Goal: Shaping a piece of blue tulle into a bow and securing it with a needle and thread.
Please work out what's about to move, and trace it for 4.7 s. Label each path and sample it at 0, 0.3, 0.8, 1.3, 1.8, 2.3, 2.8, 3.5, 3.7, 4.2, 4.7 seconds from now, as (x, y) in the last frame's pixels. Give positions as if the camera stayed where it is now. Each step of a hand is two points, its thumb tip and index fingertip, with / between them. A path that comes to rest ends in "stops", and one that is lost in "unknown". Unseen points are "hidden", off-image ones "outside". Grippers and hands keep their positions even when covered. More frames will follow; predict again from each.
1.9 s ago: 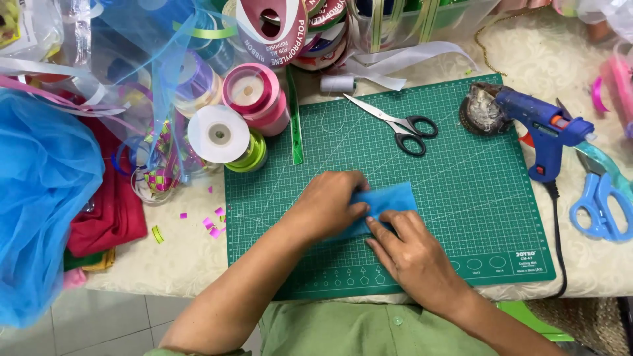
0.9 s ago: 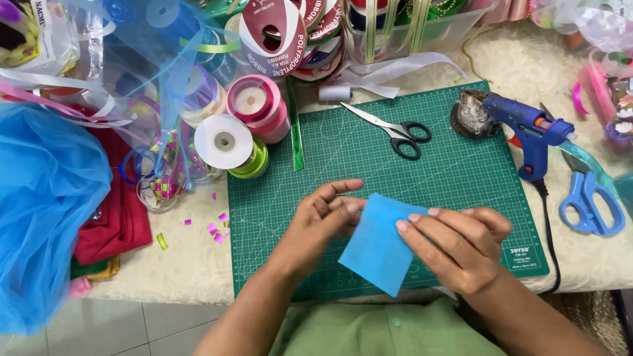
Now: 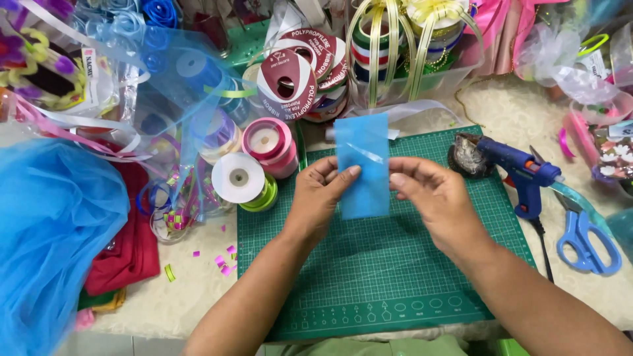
folded blue tulle piece: (363, 166) (358, 173) (364, 181) (362, 179) (370, 171) (369, 176) (369, 179) (368, 180) (368, 180) (367, 181) (372, 217)
left hand: (362, 169)/(360, 161) (358, 176)/(356, 169) (362, 181)/(359, 174) (358, 181)/(355, 168) (360, 193)/(339, 152) (360, 190)/(338, 147) (370, 199)/(347, 149) (369, 196)/(348, 151) (363, 188)/(338, 150) (361, 188)/(341, 151) (379, 230)/(372, 229)
right hand: (391, 180)/(390, 162) (371, 178)/(374, 161) (372, 177)/(377, 171) (367, 181)/(372, 176) (372, 182)/(375, 175) (373, 182)/(379, 175) (375, 180)/(379, 172) (373, 180)/(379, 177) (374, 179)/(380, 177) (376, 185)/(380, 166) (454, 165)/(445, 159)

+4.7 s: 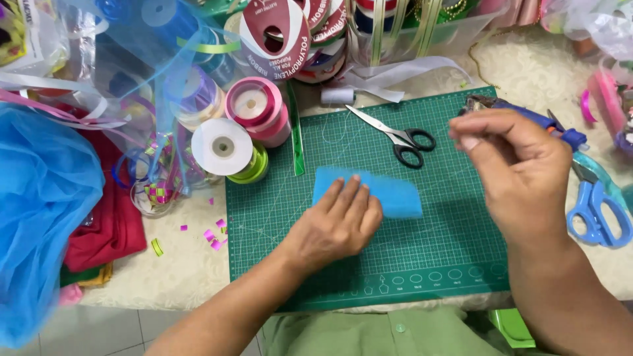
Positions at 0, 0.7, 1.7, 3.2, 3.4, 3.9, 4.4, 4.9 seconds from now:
folded blue tulle piece: (372, 193) (380, 229) stops
left hand: (380, 207)/(372, 205) (361, 238)/(372, 224) (377, 257)/(364, 232) (378, 259)/(370, 231) (378, 260)/(369, 229) (379, 260)/(373, 225) stops
right hand: (468, 134)/(458, 128) (396, 237)/(390, 222) (395, 247)/(399, 223) (382, 232)/(384, 221) (382, 218)/(379, 213) (381, 221)/(379, 219) (388, 256)/(384, 247) (386, 255)/(382, 243)

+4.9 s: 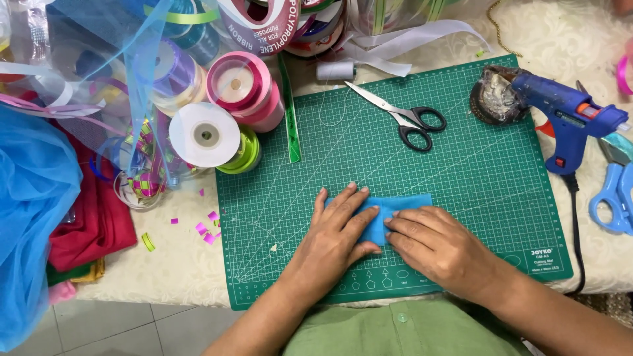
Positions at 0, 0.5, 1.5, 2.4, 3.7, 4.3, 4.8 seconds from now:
folded blue tulle piece: (381, 220) (381, 220) (382, 216) (398, 205) (357, 210) (248, 227) (228, 191)
left hand: (381, 250)/(377, 209) (382, 251)/(377, 209) (369, 211)/(369, 186) (372, 211)/(356, 216) (373, 219)/(364, 212) (257, 222)/(249, 206) (237, 188)/(237, 168)
right hand: (390, 247)/(385, 234) (394, 247)/(388, 236) (388, 254)/(382, 242) (403, 246)/(398, 209) (382, 212)/(379, 215) (365, 116)/(358, 104) (388, 14)/outside

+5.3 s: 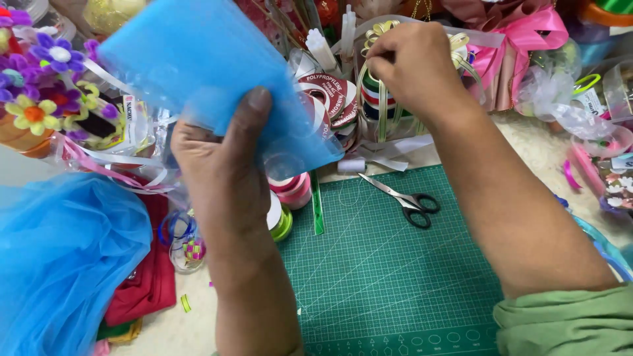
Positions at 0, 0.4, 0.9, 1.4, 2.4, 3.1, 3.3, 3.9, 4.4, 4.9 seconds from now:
folded blue tulle piece: (226, 87) (276, 109) (280, 116) (332, 141) (348, 146) (353, 149) stops
sewing needle with white thread: hidden hidden hidden (396, 137) (379, 162) stops
left hand: (262, 96)/(245, 71) (295, 114)/(288, 109) (298, 120)/(289, 112) (347, 151)/(332, 161) (360, 155)/(343, 165) (362, 157)/(344, 169) (365, 160)/(357, 158) (364, 158)/(355, 162) (361, 157)/(352, 165) (364, 156)/(349, 125)
right hand: (372, 59)/(367, 58) (378, 69)/(372, 77) (388, 60)/(379, 67) (420, 139)/(409, 125) (386, 165)/(374, 144) (388, 164)/(375, 147) (389, 162)/(375, 147) (389, 160)/(374, 149) (386, 158)/(374, 153) (384, 158)/(373, 149)

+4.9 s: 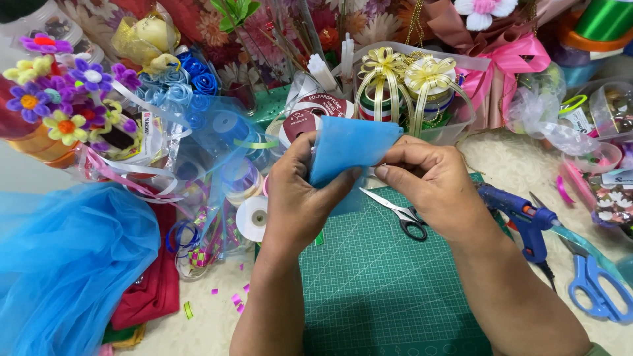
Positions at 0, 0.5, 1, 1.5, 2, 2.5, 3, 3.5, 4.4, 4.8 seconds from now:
sewing needle with white thread: (371, 172) (368, 175) (368, 185) (365, 190) (367, 186) (368, 187) (370, 174) (370, 175) (367, 181) (365, 180)
left hand: (356, 167)/(343, 140) (355, 167)/(342, 141) (353, 179)/(341, 144) (352, 188)/(343, 143) (360, 182)/(340, 130) (352, 184)/(338, 132) (358, 172)/(331, 115) stops
right hand: (376, 170)/(366, 162) (373, 172)/(365, 166) (375, 184)/(371, 176) (371, 190)/(369, 185) (371, 188)/(370, 179) (376, 188)/(369, 185) (374, 173)/(365, 165) (371, 173)/(359, 164) (372, 180)/(368, 178) (370, 180)/(363, 171)

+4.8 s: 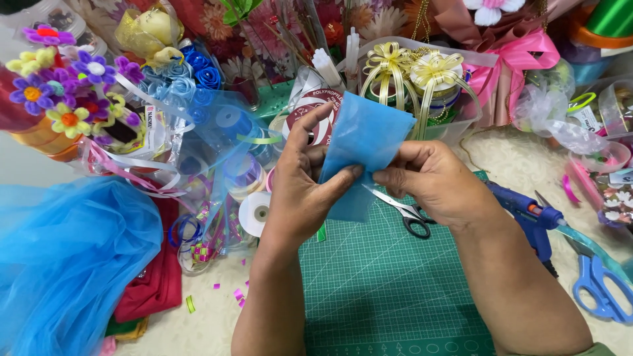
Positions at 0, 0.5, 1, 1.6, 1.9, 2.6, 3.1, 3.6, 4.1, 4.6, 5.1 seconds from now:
folded blue tulle piece: (360, 157) (361, 156) (370, 149) (367, 152) (365, 157) (369, 157) (367, 153) (371, 147) (376, 147) (368, 153) (372, 150)
left hand: (361, 168)/(333, 108) (358, 169)/(330, 107) (359, 165)/(327, 107) (358, 162)/(325, 101) (360, 165)/(334, 106) (364, 165)/(336, 107) (354, 162)/(325, 105) (353, 158)/(312, 98) (357, 166)/(334, 106) (359, 160)/(328, 103) (355, 167)/(329, 98)
right hand: (374, 176)/(367, 167) (378, 171)/(376, 169) (374, 163)/(365, 147) (375, 166)/(366, 152) (380, 176)/(377, 172) (379, 177)/(376, 162) (383, 170)/(370, 158) (378, 159)/(370, 148) (376, 157)/(366, 147) (381, 166)/(371, 158) (376, 167)/(364, 157)

